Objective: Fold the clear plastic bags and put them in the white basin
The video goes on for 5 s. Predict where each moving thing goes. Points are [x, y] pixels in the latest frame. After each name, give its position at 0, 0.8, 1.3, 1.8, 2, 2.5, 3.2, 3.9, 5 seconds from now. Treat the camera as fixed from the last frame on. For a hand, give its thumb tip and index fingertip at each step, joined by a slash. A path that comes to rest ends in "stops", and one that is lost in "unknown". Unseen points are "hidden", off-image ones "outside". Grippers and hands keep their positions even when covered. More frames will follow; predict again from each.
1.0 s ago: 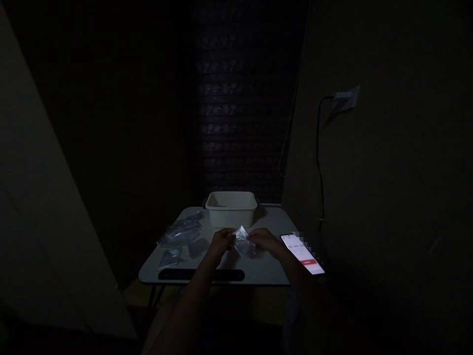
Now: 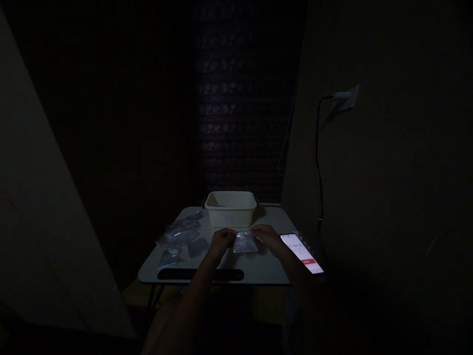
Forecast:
left hand: [237, 236]/[236, 236] [238, 234]/[238, 236] [237, 235]/[237, 240] [250, 260]/[245, 243] [258, 272]/[251, 247] unknown
right hand: [252, 232]/[250, 234] [249, 233]/[250, 234] [252, 241]/[254, 241] [256, 248]/[253, 241] [247, 255]/[244, 243] stops

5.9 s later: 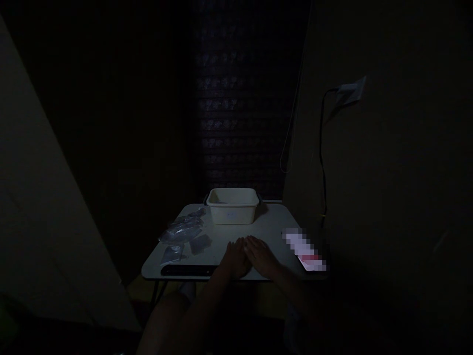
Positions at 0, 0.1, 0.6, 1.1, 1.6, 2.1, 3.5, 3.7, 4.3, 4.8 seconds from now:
left hand: [250, 261]/[249, 242] [252, 267]/[250, 245] [253, 269]/[250, 247] [253, 268]/[249, 246] [252, 269]/[248, 246] [253, 269]/[248, 246] [239, 254]/[241, 242] [235, 251]/[236, 245] [245, 259]/[244, 247] [246, 256]/[242, 244]

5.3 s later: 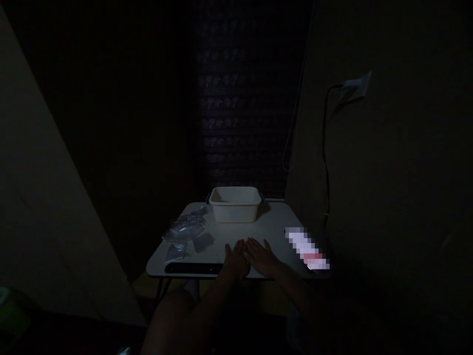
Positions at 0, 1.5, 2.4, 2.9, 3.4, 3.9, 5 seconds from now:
small clear plastic bag: hidden hidden [249, 252] [247, 246] [247, 239] [250, 240] [245, 245]
left hand: [250, 258]/[249, 244] [250, 259]/[249, 244] [249, 264]/[244, 248] [240, 246]/[244, 245] [238, 237]/[238, 241] [244, 232]/[244, 235] [240, 233]/[240, 235]
right hand: [246, 254]/[244, 243] [246, 255]/[244, 243] [258, 255]/[247, 248] [253, 244]/[247, 239] [252, 234]/[251, 236] [252, 234]/[250, 233] [248, 238]/[247, 239]

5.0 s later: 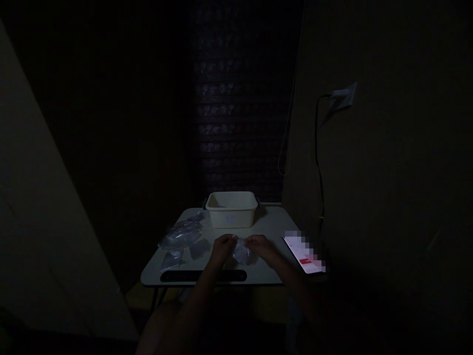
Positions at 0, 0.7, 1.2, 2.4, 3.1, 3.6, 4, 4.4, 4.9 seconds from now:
small clear plastic bag: [242, 250] [241, 244] [239, 247] [239, 241] [250, 217] [246, 202] [241, 214] [242, 216] [235, 218]
left hand: [237, 238]/[237, 241] [238, 250]/[238, 249] [235, 242]/[234, 245] [234, 242]/[232, 244] [218, 219]/[219, 209] [218, 222]/[220, 219] [217, 229]/[220, 226] stops
right hand: [245, 243]/[244, 244] [244, 237]/[244, 236] [240, 245]/[239, 242] [247, 237]/[247, 239] [255, 210]/[254, 212] [249, 199]/[248, 200] [244, 209]/[244, 210] [247, 203]/[244, 204] [242, 223]/[240, 227]

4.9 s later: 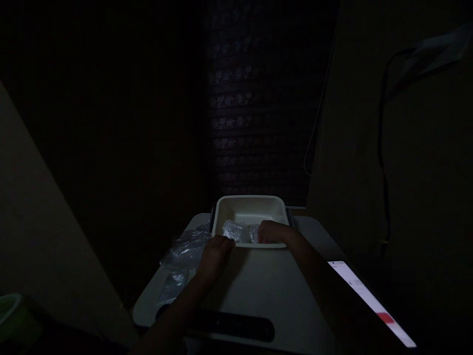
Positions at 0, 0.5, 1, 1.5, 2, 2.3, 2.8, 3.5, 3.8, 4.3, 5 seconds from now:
small clear plastic bag: [254, 234] [254, 233] [260, 226] hidden hidden hidden hidden hidden hidden hidden hidden
large clear plastic bag: [186, 250] [186, 250] [186, 250] [186, 250] [185, 250] [187, 247] [191, 243] [231, 241] [241, 258] [261, 266] [276, 263]
left hand: [232, 249]/[235, 245] [232, 248]/[235, 244] [232, 239]/[235, 232] [231, 242]/[227, 222] [199, 249]/[199, 238] [185, 252]/[184, 237] [191, 253]/[192, 255] [217, 232]/[221, 230] [232, 235]/[231, 238] [247, 244]/[237, 247] [264, 249]/[261, 254]
right hand: [265, 242]/[262, 248] [265, 237]/[260, 242] [269, 219]/[266, 223] [269, 223]/[268, 225] [273, 216]/[271, 215] [274, 213]/[270, 213] [272, 218]/[267, 220] [261, 235]/[256, 224] [259, 240]/[256, 237] [279, 223]/[277, 227] [282, 218]/[280, 221]

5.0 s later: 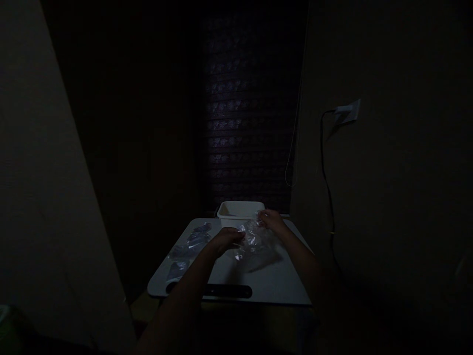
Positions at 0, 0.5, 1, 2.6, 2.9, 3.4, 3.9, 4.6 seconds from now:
left hand: [245, 234]/[243, 238] [245, 229]/[246, 221] [242, 229]/[240, 213] [238, 240]/[238, 223] [239, 241]/[241, 224] [239, 243]/[244, 228] [239, 242]/[243, 227] [235, 239]/[233, 223]
right hand: [259, 215]/[257, 217] [261, 217]/[261, 220] [261, 232]/[257, 250] [259, 227]/[255, 230] [258, 229]/[255, 229] unknown

